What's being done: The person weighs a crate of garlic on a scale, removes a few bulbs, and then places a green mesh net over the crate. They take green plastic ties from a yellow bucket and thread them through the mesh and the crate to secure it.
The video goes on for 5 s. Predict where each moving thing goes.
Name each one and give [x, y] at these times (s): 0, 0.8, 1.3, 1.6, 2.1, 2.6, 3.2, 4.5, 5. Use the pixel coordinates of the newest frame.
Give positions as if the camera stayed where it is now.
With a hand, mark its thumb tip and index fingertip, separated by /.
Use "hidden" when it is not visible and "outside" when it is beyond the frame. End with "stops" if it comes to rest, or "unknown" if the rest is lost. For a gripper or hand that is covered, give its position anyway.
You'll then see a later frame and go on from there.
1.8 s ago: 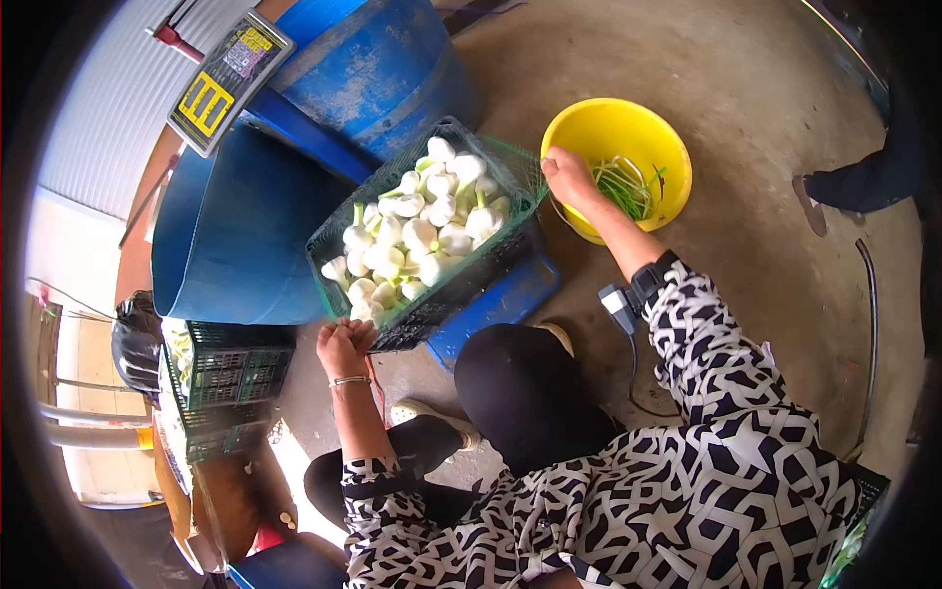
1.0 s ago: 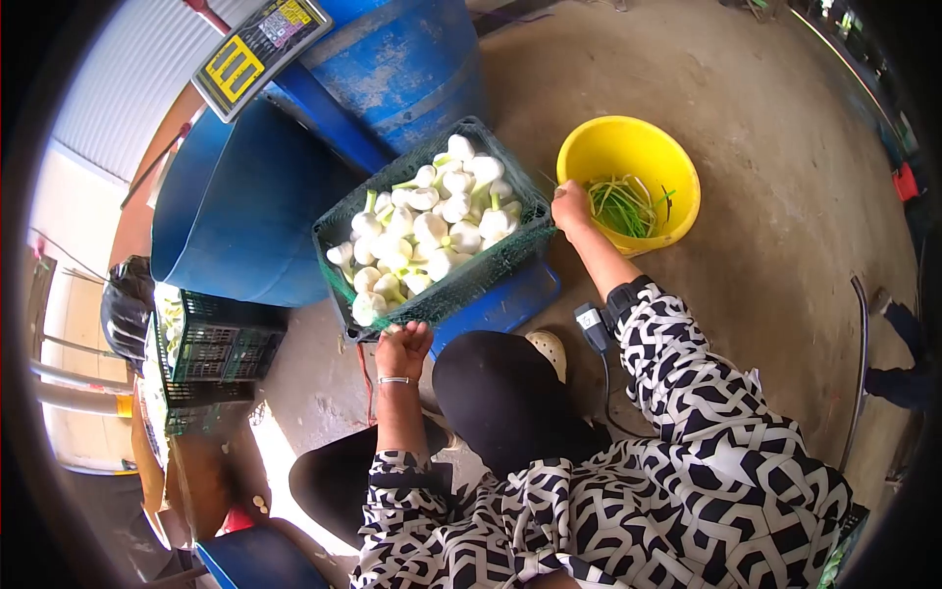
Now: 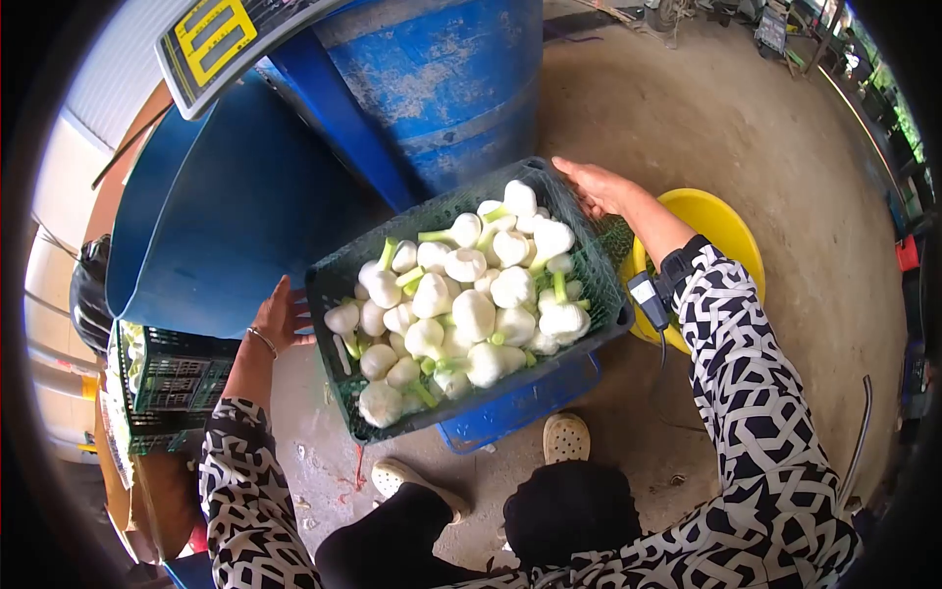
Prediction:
green mesh net: [459, 294] [446, 267] [409, 303] [446, 301] [437, 312] [373, 354] [370, 317] [379, 308] [378, 307]
left hand: [288, 278]/[306, 295] [278, 283]/[281, 280] [244, 340]/[222, 307] [344, 360]/[315, 301] [327, 403]/[282, 349] [279, 370]/[285, 370] [340, 413]/[275, 327] [417, 310]/[415, 284] [387, 296]/[407, 287]
right hand: [554, 164]/[560, 190] [580, 147]/[579, 145] [612, 140]/[607, 144] [659, 244]/[652, 208] [567, 188]/[555, 192] [428, 366]/[404, 346] [350, 316]/[353, 315] [376, 341]/[339, 309] [434, 240]/[413, 227]

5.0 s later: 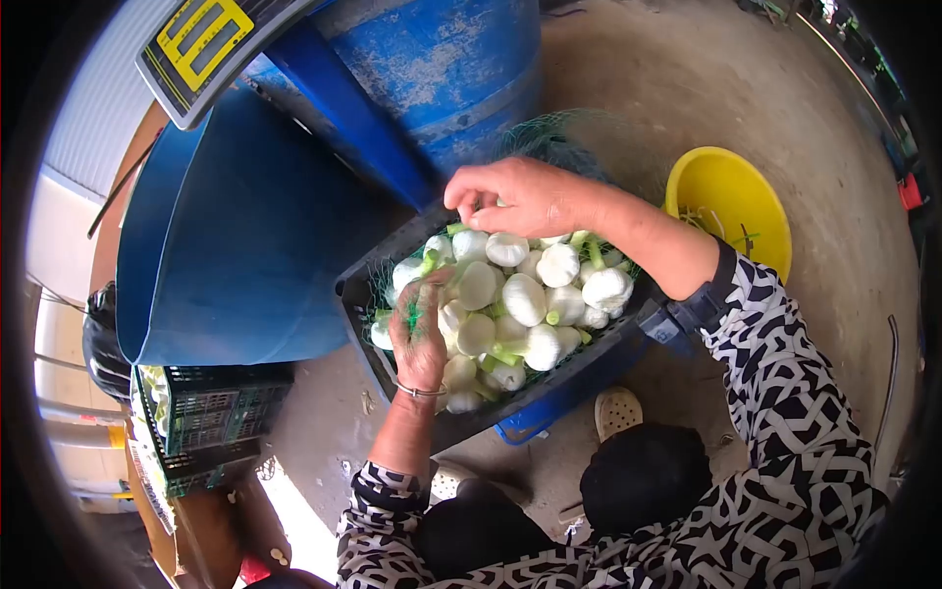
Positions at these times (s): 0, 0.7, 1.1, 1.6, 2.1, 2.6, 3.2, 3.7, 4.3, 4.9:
green mesh net: [427, 302] [440, 280] [447, 280] [442, 274] [454, 278] [415, 258] [423, 243] [428, 247] [420, 262] [438, 255]
left hand: [435, 289]/[453, 277] [452, 274]/[461, 255] [452, 274]/[458, 258] [469, 276]/[465, 261] [469, 269]/[472, 264] [452, 265]/[446, 228] [451, 231]/[453, 237] [386, 236]/[449, 239] [458, 365]/[387, 281] [469, 213]/[453, 219]
right hand: [481, 221]/[455, 210] [452, 257]/[450, 248] [491, 255]/[493, 253] [578, 213]/[538, 138] [496, 209]/[486, 199] [422, 241]/[432, 234] [481, 285]/[477, 200] [432, 260]/[436, 244] [434, 211]/[458, 214] [419, 289]/[422, 269]

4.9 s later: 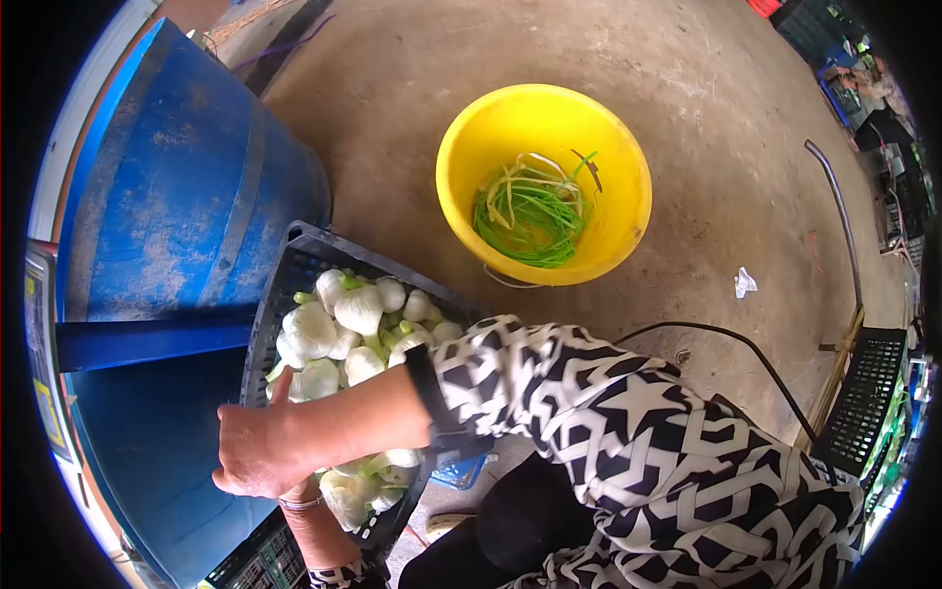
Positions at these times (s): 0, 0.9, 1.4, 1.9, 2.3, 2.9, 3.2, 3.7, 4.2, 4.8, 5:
green mesh net: [254, 448] [265, 427] [278, 424] [278, 420] [283, 420] [288, 415] [290, 414] [294, 405] [290, 422] [292, 409] [316, 402]
bundle of green plastic ties: [530, 214] [521, 213] [545, 198] [529, 215] [523, 222] [535, 215] [510, 214] [513, 163] [414, 283] [407, 314] [408, 324]
left hand: [250, 396]/[248, 401] [280, 398]/[293, 380] [293, 404]/[297, 387] [294, 401]/[295, 382] [294, 400]/[298, 380] [303, 405]/[298, 386] [306, 405]/[297, 386] [309, 403]/[300, 383] [303, 411]/[289, 391] [316, 405]/[302, 387] [325, 408]/[307, 387]
right hand: [259, 487]/[253, 465] [514, 169]/[524, 175] [553, 140]/[564, 141] [560, 164]/[543, 155] [528, 191]/[513, 188] [544, 106]/[548, 46] [565, 29]/[548, 26] outside [370, 300]/[330, 274] [321, 421]/[261, 399] [357, 394]/[312, 367]

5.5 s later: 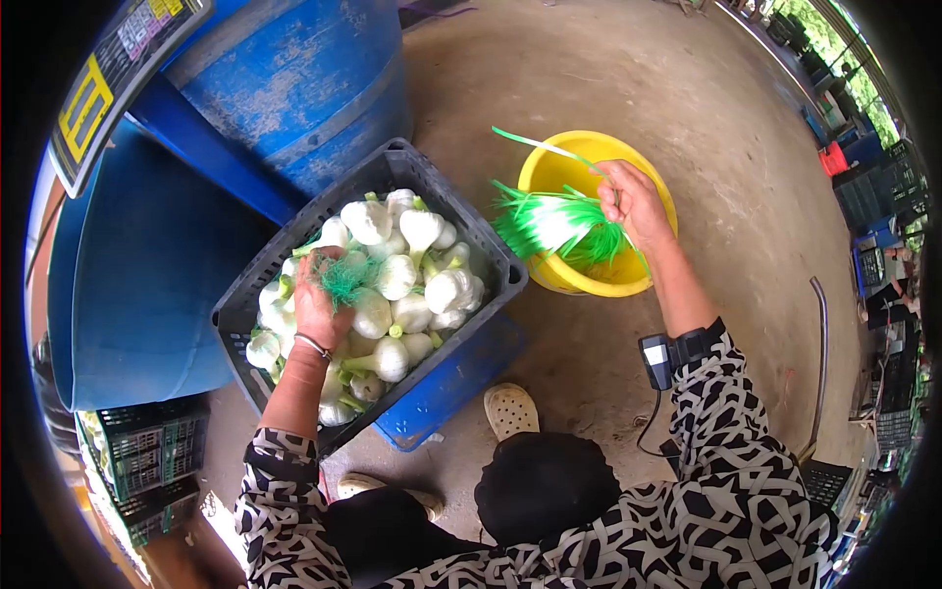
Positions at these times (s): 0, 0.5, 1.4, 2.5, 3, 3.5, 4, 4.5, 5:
green mesh net: [344, 278] [341, 279] [340, 281] [345, 283] [330, 293] [335, 291] [336, 284] [306, 283] [322, 294]
bundle of green plastic ties: [559, 224] [580, 240] [576, 235] [613, 205] [586, 223] [602, 222] [592, 232] stops
green plastic tie: hidden [559, 289] [559, 289] [559, 289] [559, 289] [559, 289] [569, 305] [403, 119] [293, 228]
green plastic tie: hidden hidden hidden hidden [660, 399] [622, 439] stops
left hand: [345, 289]/[349, 266] [345, 287]/[348, 266] [351, 287]/[354, 266] [350, 279]/[348, 257] [346, 279]/[341, 280] [345, 274]/[342, 258] [339, 278]/[340, 258] [320, 269]/[321, 241] [330, 279]/[318, 240]
right hand: [624, 160]/[602, 170] [568, 237]/[555, 187] [543, 238]/[537, 237] [653, 235]/[652, 222] [641, 293]/[649, 272] [611, 228]/[600, 201] [591, 267]/[576, 265] [474, 120]/[482, 120] [360, 229]/[371, 229]

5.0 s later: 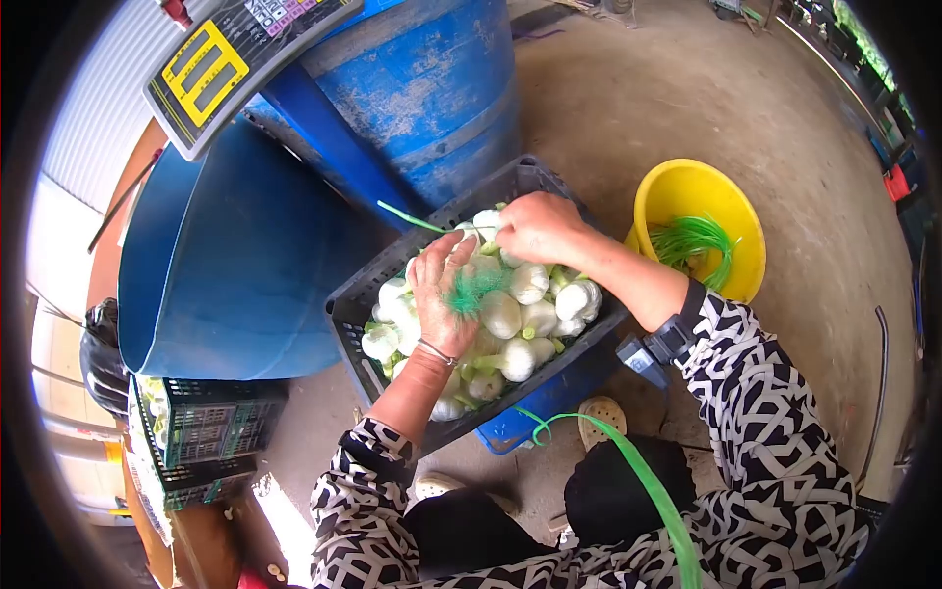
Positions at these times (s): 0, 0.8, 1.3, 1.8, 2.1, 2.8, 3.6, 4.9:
green mesh net: [471, 290] [468, 269] [452, 255] [498, 304] [500, 270] [462, 291] [460, 264] [496, 259]
green plastic tie: [434, 227] [522, 278] [476, 307] [429, 337] [395, 245] [457, 187] [356, 376] [433, 397]
left hand: [479, 277]/[473, 240] [462, 272]/[464, 264] [465, 274]/[454, 267] [479, 273]/[462, 266] [478, 279]/[472, 270] [459, 280]/[460, 268] [462, 284]/[436, 276] [482, 281]/[463, 272]
right hand: [509, 234]/[516, 235] [576, 305]/[588, 302] [449, 441]/[443, 436] [445, 365]/[445, 340] [391, 266]/[402, 262] [455, 184]/[457, 188] [401, 432]/[389, 405] [452, 379]/[440, 371]

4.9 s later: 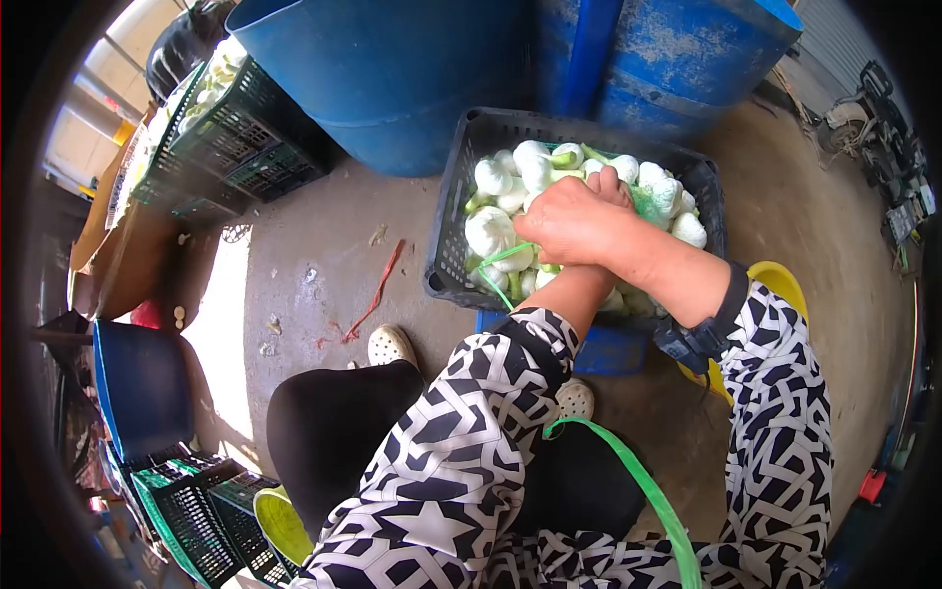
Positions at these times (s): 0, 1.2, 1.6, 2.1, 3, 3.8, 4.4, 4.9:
green mesh net: [645, 203] [591, 178] [625, 204] [636, 207] [590, 182] [631, 207] [620, 244] [608, 192]
green plastic tie: [493, 261] [607, 296] [455, 271] [511, 224] [691, 196] [486, 207] [509, 149] [661, 174]
left hand: [620, 208]/[610, 189] [598, 188]/[598, 181] [616, 206]/[607, 196] [617, 216]/[614, 200] [602, 193]/[606, 190] [612, 219]/[612, 189] [627, 222]/[626, 196] [628, 199]/[624, 189]
right hand: [552, 252]/[548, 238] [651, 261]/[645, 273] [455, 280]/[449, 235] [608, 295]/[606, 286] [700, 211]/[689, 216] [500, 349]/[482, 336] [564, 153]/[560, 155] [687, 165]/[676, 164]

